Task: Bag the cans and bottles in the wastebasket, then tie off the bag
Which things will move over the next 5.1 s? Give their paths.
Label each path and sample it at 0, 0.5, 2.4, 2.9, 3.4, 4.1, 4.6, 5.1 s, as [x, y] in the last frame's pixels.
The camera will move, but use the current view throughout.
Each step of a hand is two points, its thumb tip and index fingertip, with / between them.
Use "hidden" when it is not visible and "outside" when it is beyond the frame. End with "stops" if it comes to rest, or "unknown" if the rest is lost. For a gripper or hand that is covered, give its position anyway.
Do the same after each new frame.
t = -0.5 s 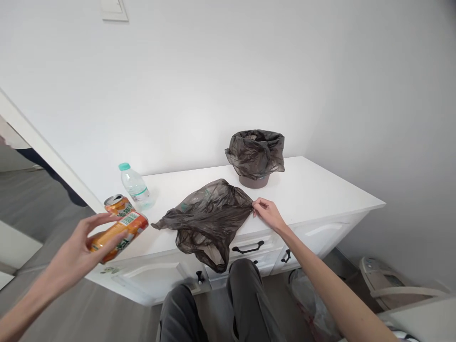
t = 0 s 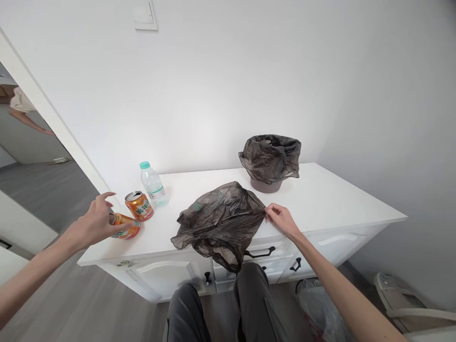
dark translucent plastic bag: [221, 223] [221, 222] [226, 215] [230, 234] [224, 235] [223, 236] [216, 250] [227, 229]
left hand: [130, 219]/[113, 198] [147, 210]/[134, 192] unknown
right hand: [265, 210]/[268, 217] [266, 209]/[269, 216] [267, 204]/[271, 214] [271, 202]/[273, 212] [269, 204]/[272, 213] [269, 203]/[272, 213] [258, 214]/[254, 205] [258, 224]/[254, 211]

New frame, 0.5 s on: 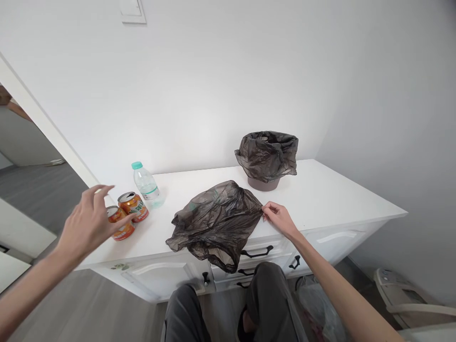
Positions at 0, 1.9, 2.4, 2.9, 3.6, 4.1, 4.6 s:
dark translucent plastic bag: [217, 222] [221, 215] [226, 235] [220, 236] [218, 237] [211, 252] [223, 230]
right hand: [262, 208]/[266, 216] [263, 203]/[268, 213] [268, 201]/[270, 211] [266, 203]/[269, 212] [265, 202]/[269, 212] [254, 214]/[250, 205] [254, 224]/[251, 210]

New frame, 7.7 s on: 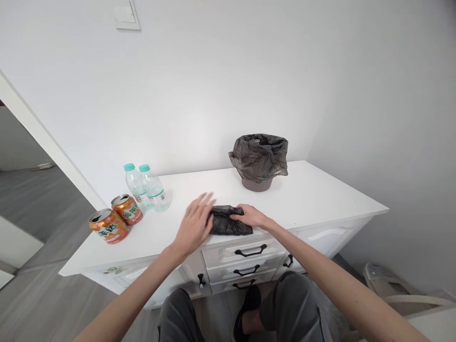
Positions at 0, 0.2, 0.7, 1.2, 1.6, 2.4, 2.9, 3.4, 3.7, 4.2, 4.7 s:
dark translucent plastic bag: [228, 220] [222, 217] [220, 217] [218, 218] [219, 218] [232, 214] [279, 203] stops
left hand: [211, 217]/[215, 203] [227, 225]/[230, 213] [217, 223]/[222, 211] [211, 224]/[213, 211] [208, 226]/[214, 212] [212, 227]/[212, 209] [210, 223]/[208, 206] [210, 222]/[209, 208] stops
right hand: [232, 215]/[235, 214] [229, 211]/[229, 202] [228, 216]/[225, 206] [224, 215]/[223, 207] [201, 222]/[207, 209] [234, 214]/[236, 203] [282, 204]/[280, 194] [274, 210]/[271, 196] [239, 224]/[234, 208] [225, 224]/[224, 210] [225, 224]/[224, 210]

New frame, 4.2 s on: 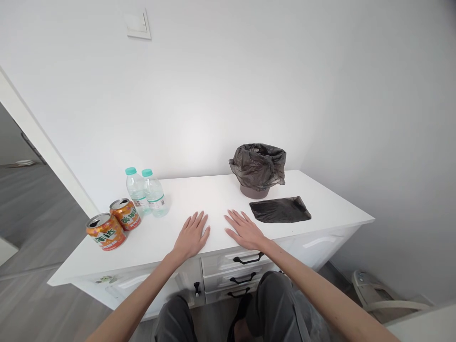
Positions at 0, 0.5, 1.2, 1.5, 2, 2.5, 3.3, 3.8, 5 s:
small brown wastebasket: [256, 180] [256, 180] [256, 180] [256, 180] [256, 180] [256, 180] [256, 180] [254, 180] [218, 201]
dark translucent bin liner: [258, 164] [258, 164] [258, 164] [258, 164] [258, 164] [258, 164] [258, 164] [255, 165] [216, 183]
left hand: [209, 229]/[207, 216] [210, 231]/[208, 217] [210, 231]/[209, 216] [209, 230]/[209, 216] [208, 231]/[209, 217] [209, 231]/[209, 218] [208, 232]/[209, 219] [208, 233]/[208, 219] [154, 180]/[156, 174]
right hand: [227, 231]/[225, 216] [227, 231]/[225, 216] [227, 230]/[225, 216] [227, 229]/[224, 215] [227, 229]/[224, 216] [228, 231]/[224, 217] [246, 182]/[241, 163] [256, 165]/[255, 159] [245, 185]/[240, 180]

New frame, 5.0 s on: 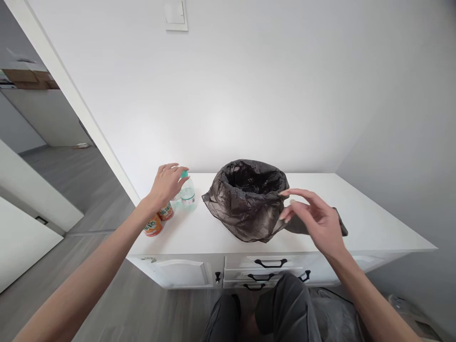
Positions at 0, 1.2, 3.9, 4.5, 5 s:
orange soda can: [152, 226] [152, 226] [152, 226] [166, 207] [256, 169]
clear plastic bottle with teal cap: [187, 191] [235, 185] hidden hidden hidden
left hand: [189, 178]/[189, 172] [229, 158]/[227, 152] [215, 177]/[209, 157] [174, 208]/[164, 190] [265, 177]/[270, 130]
right hand: [288, 203]/[282, 194] [285, 217]/[282, 217] stops

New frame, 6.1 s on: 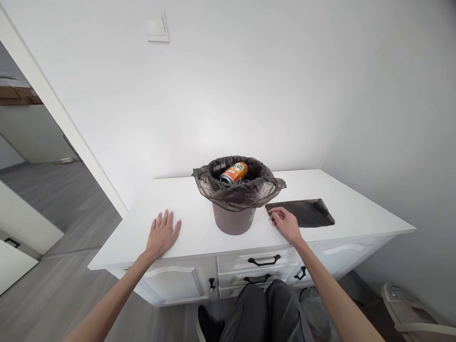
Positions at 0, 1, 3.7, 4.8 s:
dark translucent bin liner: [237, 183] [237, 183] [233, 172] [227, 153]
left hand: [179, 223]/[172, 213] [181, 222]/[174, 213] [206, 162]/[209, 154] [223, 137]/[222, 146]

